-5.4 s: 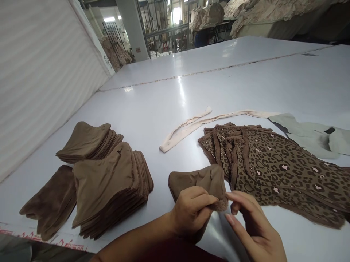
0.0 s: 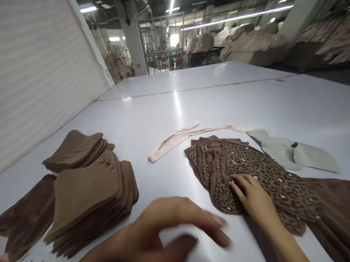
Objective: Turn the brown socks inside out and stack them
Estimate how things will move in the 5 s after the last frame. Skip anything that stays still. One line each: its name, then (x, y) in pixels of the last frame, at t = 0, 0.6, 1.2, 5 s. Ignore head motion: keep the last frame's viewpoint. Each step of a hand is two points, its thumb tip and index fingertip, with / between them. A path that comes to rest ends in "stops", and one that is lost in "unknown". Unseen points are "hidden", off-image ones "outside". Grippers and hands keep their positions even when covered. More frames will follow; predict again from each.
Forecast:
brown sock with leopard lining: (262, 182) (196, 207) (192, 202) (230, 228)
left hand: (190, 231)/(199, 218) (174, 191)/(172, 182) (196, 216)/(198, 219) (202, 221)/(195, 215)
right hand: (232, 181)/(231, 178) (228, 224)/(228, 220) (215, 221)/(216, 224) unknown

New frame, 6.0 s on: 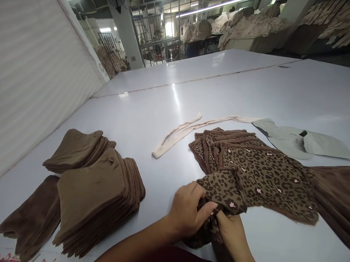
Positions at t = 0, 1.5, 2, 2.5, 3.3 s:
brown sock with leopard lining: (219, 198) (217, 210) (204, 194) (235, 220) (218, 190)
left hand: (209, 200)/(203, 202) (196, 194)/(191, 199) unknown
right hand: (208, 199)/(206, 197) (217, 214)/(204, 201) (203, 204)/(203, 206) (246, 192)/(236, 196) (233, 191)/(228, 191)

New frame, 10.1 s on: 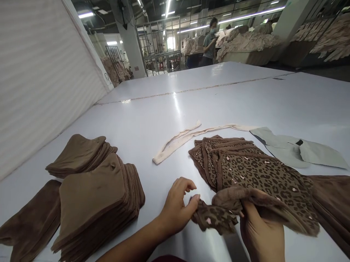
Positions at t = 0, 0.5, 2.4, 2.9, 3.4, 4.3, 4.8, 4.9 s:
brown sock with leopard lining: (235, 207) (237, 211) (235, 215) (239, 216) (244, 206) (213, 220) (226, 216) (226, 221)
left hand: (206, 206)/(203, 204) (220, 243)/(216, 249) (210, 215)/(201, 222) (207, 204)/(197, 216) (199, 196)/(197, 212) (206, 200)/(199, 201) (193, 187)/(192, 188) (201, 198)/(200, 195)
right hand: (239, 193)/(241, 193) (237, 187)/(248, 202) (234, 212)/(232, 213) (229, 218)/(229, 215) unknown

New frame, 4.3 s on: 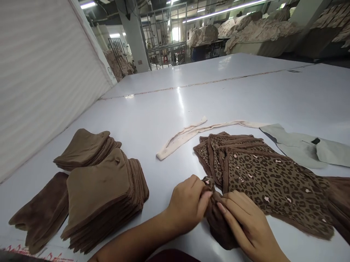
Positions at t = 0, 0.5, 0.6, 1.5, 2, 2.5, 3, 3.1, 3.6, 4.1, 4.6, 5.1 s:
brown sock with leopard lining: (220, 218) (234, 215) (235, 220) (221, 226) (219, 228) (223, 226) (212, 202) (236, 190) outside (256, 220) (215, 217) (218, 222)
left hand: (213, 198)/(205, 199) (199, 185)/(198, 185) (208, 196)/(207, 192) (205, 196)/(199, 202) (214, 207)/(213, 200) (208, 200)/(212, 201) (239, 172)/(236, 167) (241, 179)/(234, 179) (301, 251)/(254, 218) (267, 217)/(259, 206) (252, 174)/(233, 180) (241, 212)/(222, 193)
right hand: (225, 210)/(221, 215) (255, 212)/(240, 201) (251, 212)/(236, 201) (222, 203)/(222, 211) (226, 204)/(222, 209) (241, 213)/(229, 207) (235, 190)/(231, 189) (261, 177)/(252, 170) unknown

